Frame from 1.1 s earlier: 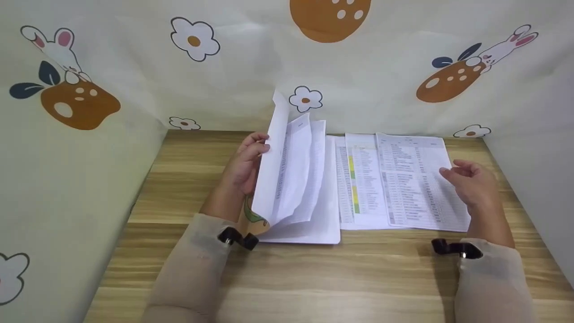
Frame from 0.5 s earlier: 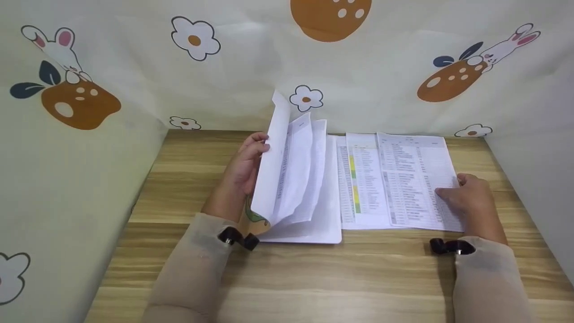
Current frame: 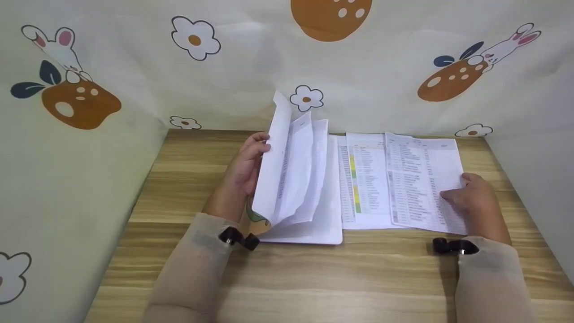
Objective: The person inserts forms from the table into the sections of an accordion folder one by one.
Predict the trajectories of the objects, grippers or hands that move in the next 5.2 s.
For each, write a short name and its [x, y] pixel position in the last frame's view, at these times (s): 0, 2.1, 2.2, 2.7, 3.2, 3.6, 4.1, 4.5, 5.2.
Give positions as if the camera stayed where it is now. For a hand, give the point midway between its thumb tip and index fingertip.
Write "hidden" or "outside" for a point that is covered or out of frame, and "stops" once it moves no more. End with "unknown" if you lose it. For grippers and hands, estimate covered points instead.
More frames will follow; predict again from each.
printed form with gray column: [427, 182] [419, 171] [415, 168] [394, 169] [381, 165] [374, 165] [371, 165] [367, 168] [353, 172]
right hand: [453, 189] [450, 174] [449, 173] [429, 168] [416, 166] [410, 166] [408, 166] [402, 167] [386, 171]

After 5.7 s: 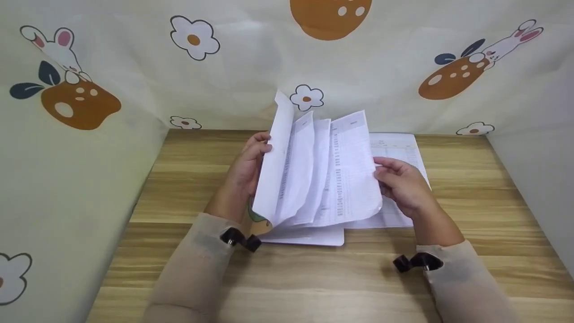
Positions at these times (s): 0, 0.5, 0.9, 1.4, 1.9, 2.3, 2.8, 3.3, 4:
printed form with gray column: [340, 172] [331, 174] [324, 184] [320, 190] hidden hidden hidden hidden hidden
printed form with yellow and green column: [395, 155] [395, 155] [395, 155] [395, 155] [395, 155] [395, 155] [395, 155] [394, 183] [394, 182]
right hand: [368, 170] [341, 170] [329, 173] [324, 173] [361, 168] [411, 162] [419, 171] [415, 178] [418, 180]

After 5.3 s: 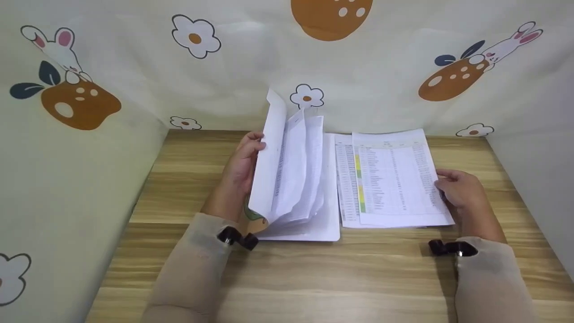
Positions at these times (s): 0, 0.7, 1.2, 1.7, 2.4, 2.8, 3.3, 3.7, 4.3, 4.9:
printed form with yellow and green column: [397, 177] [394, 171] [384, 167] [371, 168] [372, 169] [372, 167] [358, 171] [351, 172] [340, 172] [328, 173]
right hand: [433, 179] [426, 173] [419, 170] [406, 171] [408, 175] [407, 174] [394, 176] [386, 173] [373, 171] [343, 172]

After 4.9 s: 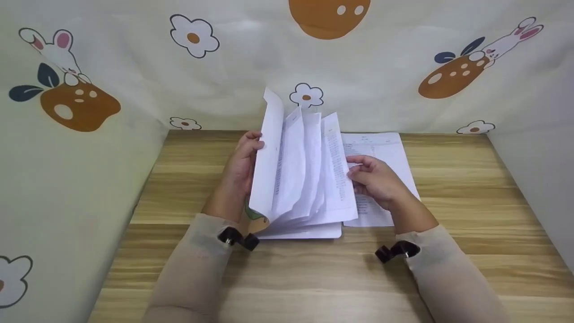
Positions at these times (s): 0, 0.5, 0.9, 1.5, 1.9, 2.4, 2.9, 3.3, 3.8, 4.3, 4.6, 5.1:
plain printed form: [378, 179] [378, 179] [378, 179] [378, 179] [378, 179] [378, 179] [381, 179] [383, 178] [387, 176] [387, 169] [385, 170] [381, 170]
right hand: [343, 171] [327, 174] [328, 175] [380, 166] [409, 169] [404, 179] [403, 183] [413, 179] stops

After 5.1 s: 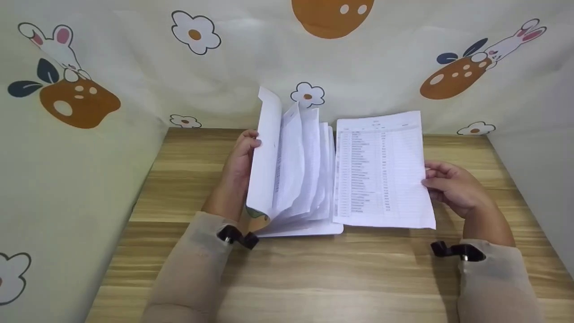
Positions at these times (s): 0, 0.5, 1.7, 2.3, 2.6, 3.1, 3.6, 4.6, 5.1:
plain printed form: [381, 170] [381, 171] [382, 174] [376, 180] [380, 180] [371, 178] [378, 174] [362, 177] [350, 181]
right hand: [416, 177] [415, 177] [415, 180] [411, 181] [414, 178] [404, 177] [410, 174] [393, 177] [381, 178]

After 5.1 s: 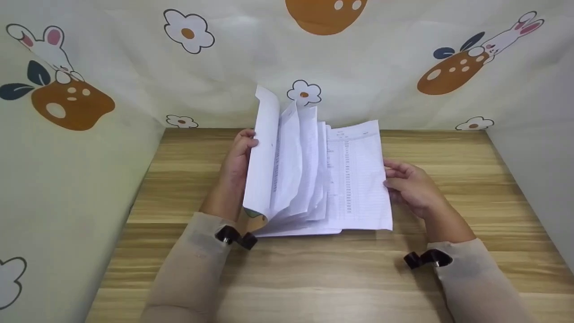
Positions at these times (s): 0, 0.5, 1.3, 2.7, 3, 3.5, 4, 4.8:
plain printed form: [348, 179] [345, 172] [336, 173] [328, 175] [328, 174] hidden hidden hidden
left hand: [251, 141] [252, 140] [252, 141] [253, 141] [253, 141] [254, 140] [264, 145] [284, 152]
right hand: [379, 175] [375, 173] [359, 174] [329, 169] [329, 169] [340, 164] [366, 154] [369, 150]

